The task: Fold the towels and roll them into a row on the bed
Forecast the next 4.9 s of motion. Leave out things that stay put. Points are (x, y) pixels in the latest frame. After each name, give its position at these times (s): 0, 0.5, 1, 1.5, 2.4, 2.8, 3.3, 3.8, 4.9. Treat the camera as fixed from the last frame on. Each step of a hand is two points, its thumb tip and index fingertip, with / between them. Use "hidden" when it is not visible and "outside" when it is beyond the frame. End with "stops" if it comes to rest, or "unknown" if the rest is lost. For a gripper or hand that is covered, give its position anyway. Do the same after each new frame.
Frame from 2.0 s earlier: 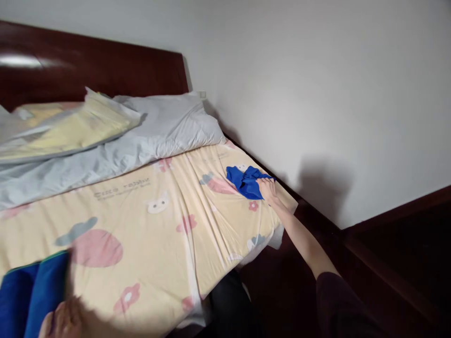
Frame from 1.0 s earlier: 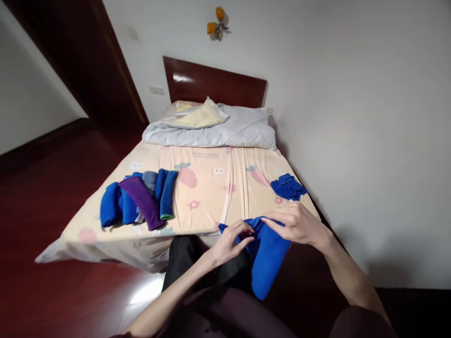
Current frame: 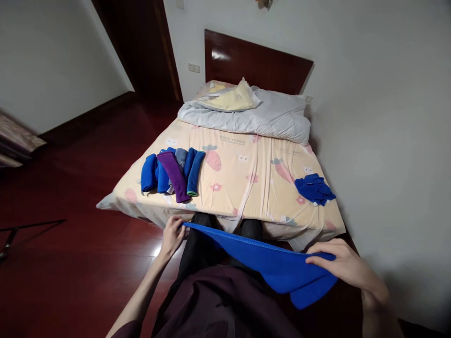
blue towel: (262, 260) (231, 222) (241, 212) (245, 228) (261, 165) (250, 186) (248, 190) stops
left hand: (184, 224)/(187, 223) (156, 192)/(155, 192) (155, 192)/(162, 189) (162, 199)/(162, 199) (201, 147)/(203, 147) (202, 191)/(206, 192) (198, 200)/(202, 202) (225, 191)/(226, 187) (233, 195)/(236, 187)
right hand: (306, 257)/(305, 258) (318, 231)/(318, 233) (336, 226)/(329, 224) (341, 240)/(337, 241) (327, 182)/(324, 178) (302, 207)/(296, 203) (300, 218)/(294, 214) (273, 200)/(270, 191) (291, 199)/(291, 194)

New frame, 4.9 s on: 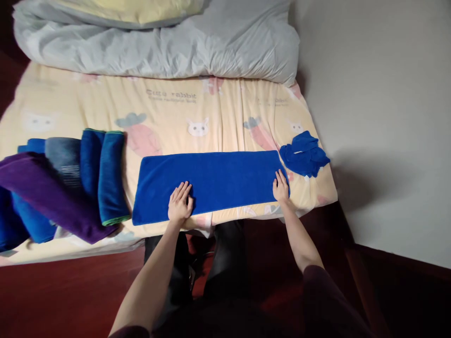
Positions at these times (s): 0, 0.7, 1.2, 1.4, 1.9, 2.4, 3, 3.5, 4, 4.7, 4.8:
left hand: (191, 197)/(192, 184) (197, 195)/(197, 181) (163, 193)/(156, 181) (157, 192)/(147, 180) (223, 176)/(221, 164) (164, 167)/(155, 157) (161, 166)/(153, 155) (160, 166)/(152, 153) (161, 166)/(153, 155) (155, 190)/(147, 179) (154, 191)/(147, 179)
right hand: (276, 180)/(275, 171) (274, 180)/(276, 171) (274, 180)/(275, 170) (274, 180)/(275, 171) (274, 180)/(276, 170) (274, 180)/(275, 171) (274, 180)/(276, 170) (231, 168)/(230, 157) (272, 160)/(276, 151) stops

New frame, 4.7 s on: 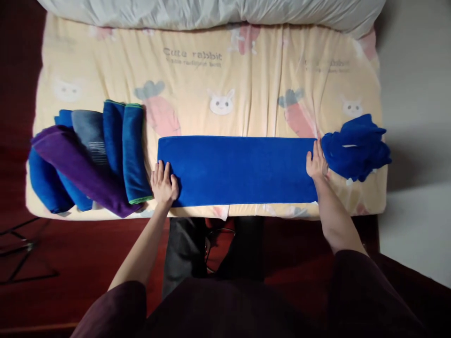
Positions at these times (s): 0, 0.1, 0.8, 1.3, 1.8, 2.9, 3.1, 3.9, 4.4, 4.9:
blue towel: (237, 171) (237, 171) (237, 171) (237, 171) (237, 171) (237, 171) (237, 171) (244, 172) (246, 174) (255, 175)
left hand: (175, 176)/(168, 162) (174, 176)/(168, 162) (173, 179)/(167, 163) (183, 237)/(182, 223) (187, 238)/(183, 225) (231, 183)/(236, 177) (240, 162)/(244, 157) (247, 137)/(248, 133) (246, 134)/(247, 129) (245, 134)/(249, 128)
right hand: (310, 154)/(316, 141) (310, 153)/(316, 141) (307, 194)/(316, 184) (274, 239)/(276, 226) (258, 250)/(256, 239) (244, 202)/(244, 201) (245, 203)/(243, 201) (249, 202)/(245, 198) (249, 207)/(245, 203) unknown

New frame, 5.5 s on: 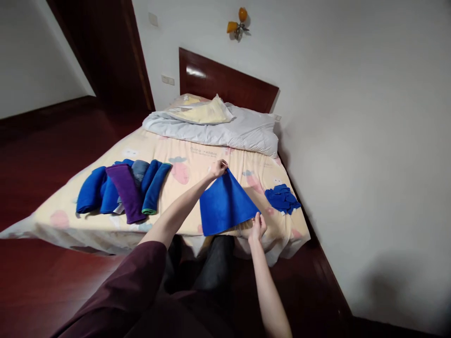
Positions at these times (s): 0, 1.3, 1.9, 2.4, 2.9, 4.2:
blue towel: (233, 201) (208, 210) (199, 205) (203, 167) (200, 198) (200, 206)
left hand: (228, 168)/(228, 167) (168, 187)/(167, 181) (173, 172)/(170, 170) (172, 170)/(171, 166) (174, 217)/(172, 213) (175, 220)/(170, 217)
right hand: (259, 213)/(256, 214) (256, 197)/(257, 195) (237, 182)/(241, 181) (230, 179)/(235, 177) (217, 217)/(221, 218) (221, 223)/(226, 221)

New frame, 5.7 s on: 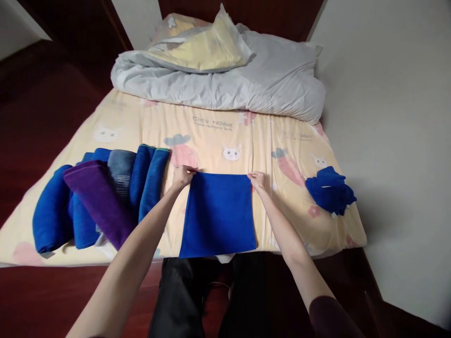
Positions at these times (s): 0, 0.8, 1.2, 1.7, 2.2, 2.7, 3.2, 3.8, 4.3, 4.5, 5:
left hand: (195, 173)/(196, 172) (214, 177)/(214, 168) (216, 188)/(210, 177) (196, 242)/(192, 225) (185, 287)/(187, 272) (184, 253)/(184, 242) (187, 246)/(183, 246) (186, 248)/(183, 244) (182, 250)/(182, 244) (181, 244)/(181, 240) (184, 237)/(181, 234)
right hand: (248, 176)/(247, 176) (230, 181)/(230, 171) (230, 186)/(236, 175) (242, 232)/(247, 217) (250, 272)/(249, 255) (255, 254)/(254, 243) (252, 247)/(250, 244) (251, 249)/(251, 244) (250, 247)/(248, 243) (251, 243)/(248, 239) (250, 236)/(251, 234)

